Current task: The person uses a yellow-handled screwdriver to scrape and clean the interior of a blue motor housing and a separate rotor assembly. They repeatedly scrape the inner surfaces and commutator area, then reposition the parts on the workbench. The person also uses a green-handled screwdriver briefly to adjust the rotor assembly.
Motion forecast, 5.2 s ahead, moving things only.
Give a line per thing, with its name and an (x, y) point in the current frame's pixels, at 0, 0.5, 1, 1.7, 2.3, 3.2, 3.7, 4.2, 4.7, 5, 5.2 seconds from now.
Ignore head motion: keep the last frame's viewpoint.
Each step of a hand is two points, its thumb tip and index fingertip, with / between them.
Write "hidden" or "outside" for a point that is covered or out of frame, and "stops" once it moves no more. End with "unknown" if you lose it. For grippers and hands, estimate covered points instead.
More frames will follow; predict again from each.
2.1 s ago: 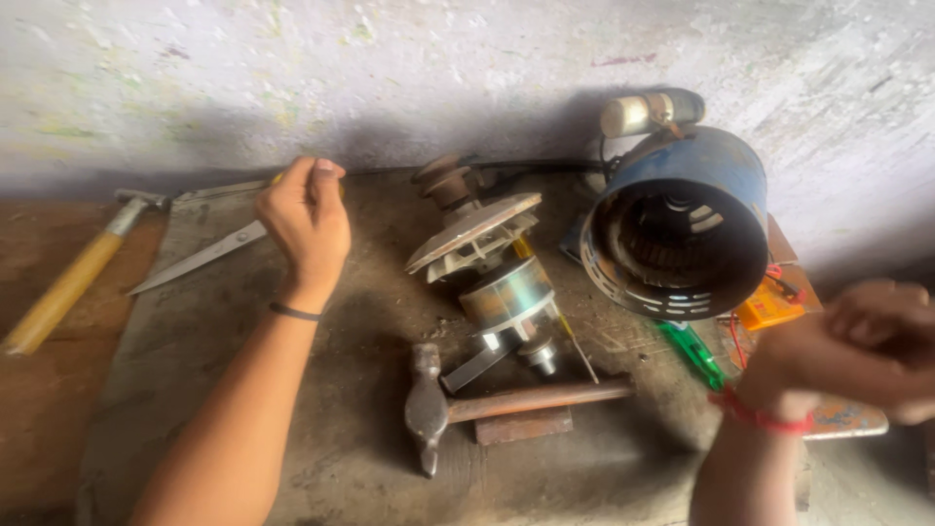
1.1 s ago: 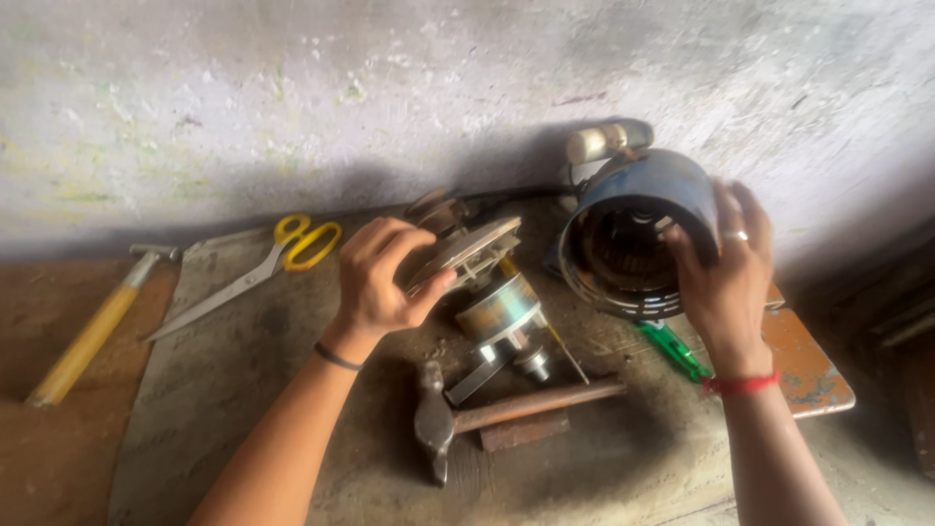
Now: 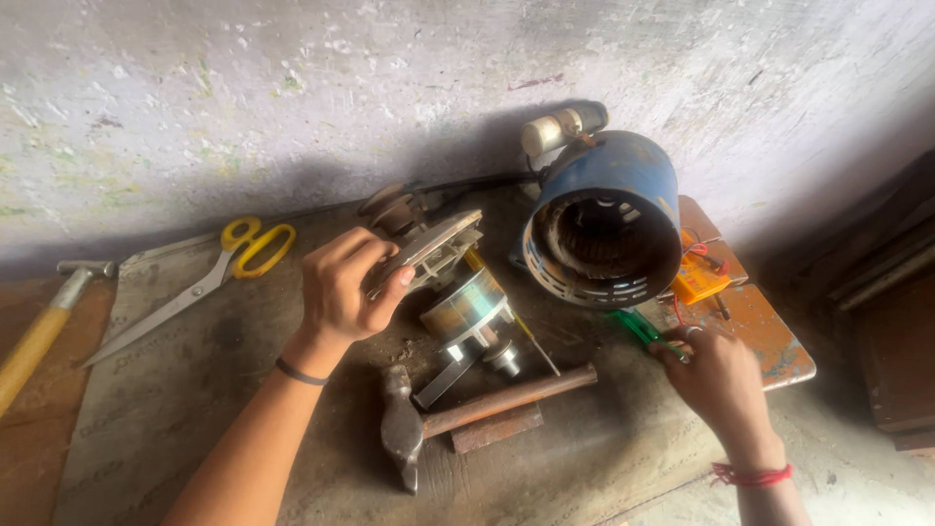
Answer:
metal rotor assembly with end plate and pulley: (449, 281) (452, 288) (450, 284) (458, 285) (457, 284) (455, 280) (453, 288) (457, 284) (445, 292) (440, 296) (437, 296)
folded sandpaper piece, brown and green: (497, 428) (499, 439) (488, 447) (534, 302) (492, 302) (493, 296) (484, 312) (480, 305) (469, 313) stops
left hand: (410, 267)/(393, 260) (414, 271)/(396, 262) (431, 291)/(418, 257) (497, 336)/(475, 296) (494, 329)/(475, 278) (481, 316)/(470, 271) (498, 344)/(474, 247) (459, 299)/(455, 282) (420, 283)/(427, 275) (417, 263)/(426, 241) (414, 256)/(424, 238)
right hand: (660, 345)/(665, 337) (529, 460)/(516, 424) (499, 476)/(490, 430) (557, 324)/(551, 291) (509, 324)/(506, 288) (502, 309)/(505, 270) (504, 342)/(493, 306) (494, 346)/(482, 308) (461, 353)/(475, 284) (461, 359)/(475, 290) (445, 396)/(473, 309)

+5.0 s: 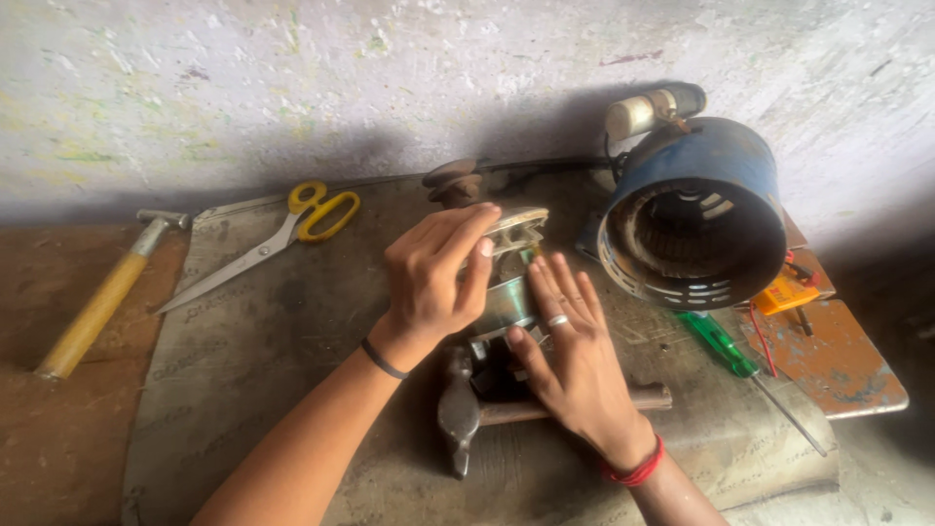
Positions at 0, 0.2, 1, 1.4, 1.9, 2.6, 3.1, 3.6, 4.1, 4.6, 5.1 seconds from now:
right hand: (518, 340)/(538, 269) (499, 377)/(536, 289) (470, 371)/(530, 277) (478, 370)/(541, 275) (477, 375)/(542, 281) (476, 382)/(538, 286) (469, 382)/(529, 293) (507, 334)/(519, 275) (513, 345)/(505, 305) (547, 328)/(510, 297) (538, 333)/(531, 309)

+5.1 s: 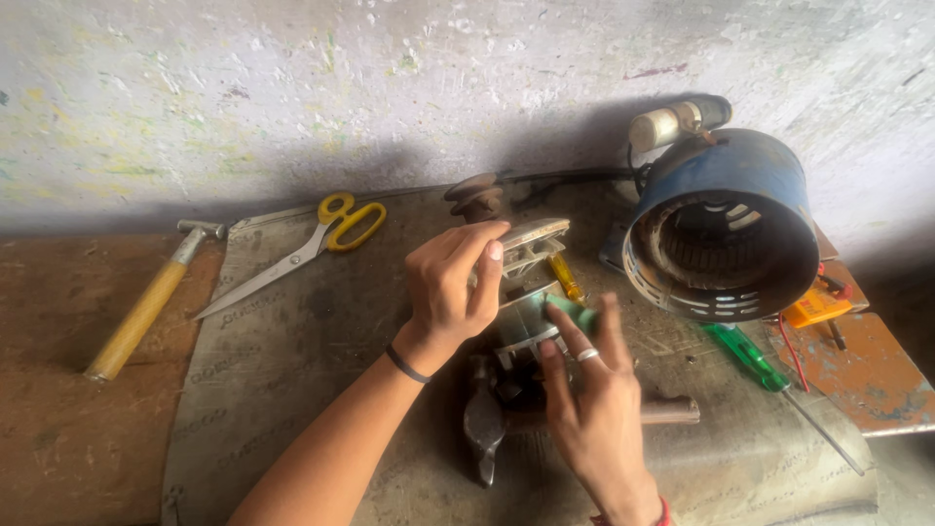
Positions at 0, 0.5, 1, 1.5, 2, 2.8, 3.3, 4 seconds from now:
folded sandpaper piece, brown and green: (568, 313) (544, 325) (550, 322) (540, 304) (530, 312) (545, 283) (526, 317) (525, 312)
right hand: (559, 345)/(552, 322) (555, 337)/(554, 320) (540, 318)/(568, 302) (549, 298)/(565, 295) (523, 312)/(555, 280) (531, 299)/(564, 283) (528, 301)/(563, 274) (538, 296)/(557, 283)

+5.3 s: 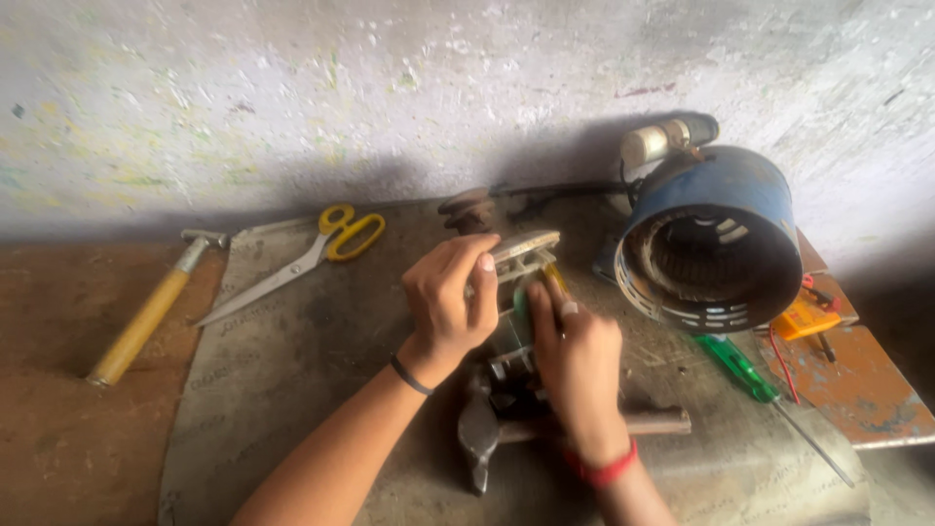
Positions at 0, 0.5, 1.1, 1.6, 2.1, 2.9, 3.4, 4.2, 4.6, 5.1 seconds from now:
folded sandpaper piece, brown and green: (526, 302) (526, 320) (528, 323) (532, 319) (536, 300) (529, 320) (533, 300) (519, 323) (531, 302) (533, 292)
right hand: (539, 303)/(549, 295) (531, 299)/(546, 290) (539, 296)/(552, 299) (536, 313)/(557, 301) (546, 301)/(547, 325) (536, 308)/(547, 299) (531, 309)/(551, 288) (534, 315)/(551, 303) (524, 320)/(546, 278) (534, 299)/(545, 265)

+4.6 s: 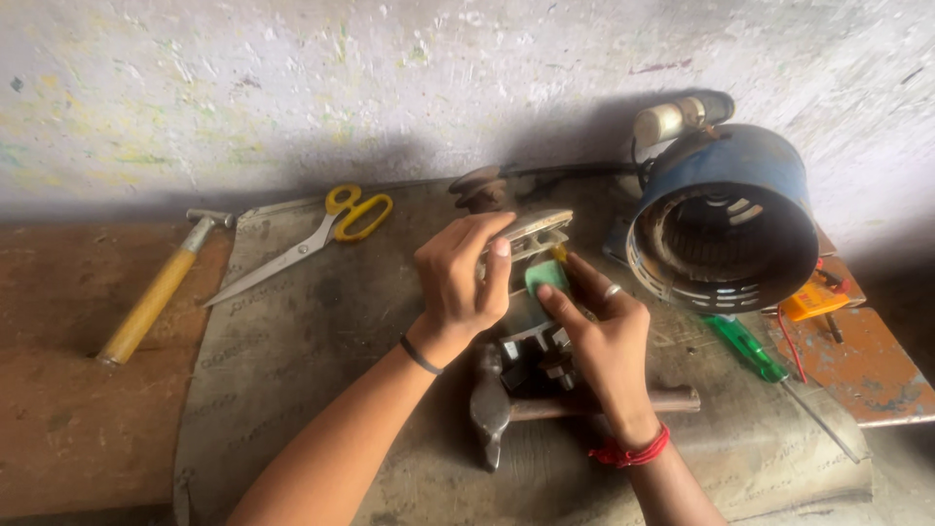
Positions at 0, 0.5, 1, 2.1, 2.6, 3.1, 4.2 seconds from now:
folded sandpaper piece, brown and green: (546, 281) (548, 270) (560, 294) (546, 290) (547, 290) hidden (554, 282)
right hand: (539, 299)/(562, 257) (549, 278)/(559, 244) (562, 303)/(567, 277) (549, 273)/(547, 298) (542, 268)/(568, 240) (523, 299)/(554, 262) (550, 302)/(569, 278)

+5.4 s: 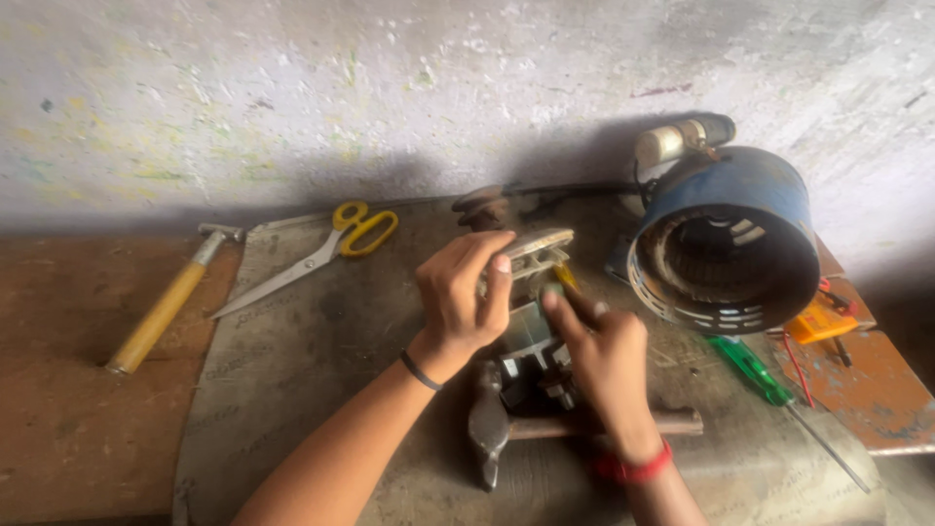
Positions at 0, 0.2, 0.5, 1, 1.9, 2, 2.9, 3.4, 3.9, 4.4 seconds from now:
folded sandpaper piece, brown and green: (552, 298) (551, 340) (555, 347) (617, 370) (617, 370) (617, 370) (617, 370) (617, 370) (626, 372) hidden
right hand: (552, 305)/(569, 306) (539, 322)/(580, 292) (540, 345)/(570, 304) (633, 229)/(639, 229) (576, 356)/(573, 341) (579, 358)/(573, 344) (572, 347)/(577, 352) (586, 310)/(595, 318) (632, 366)/(624, 335) (622, 342)/(609, 322)

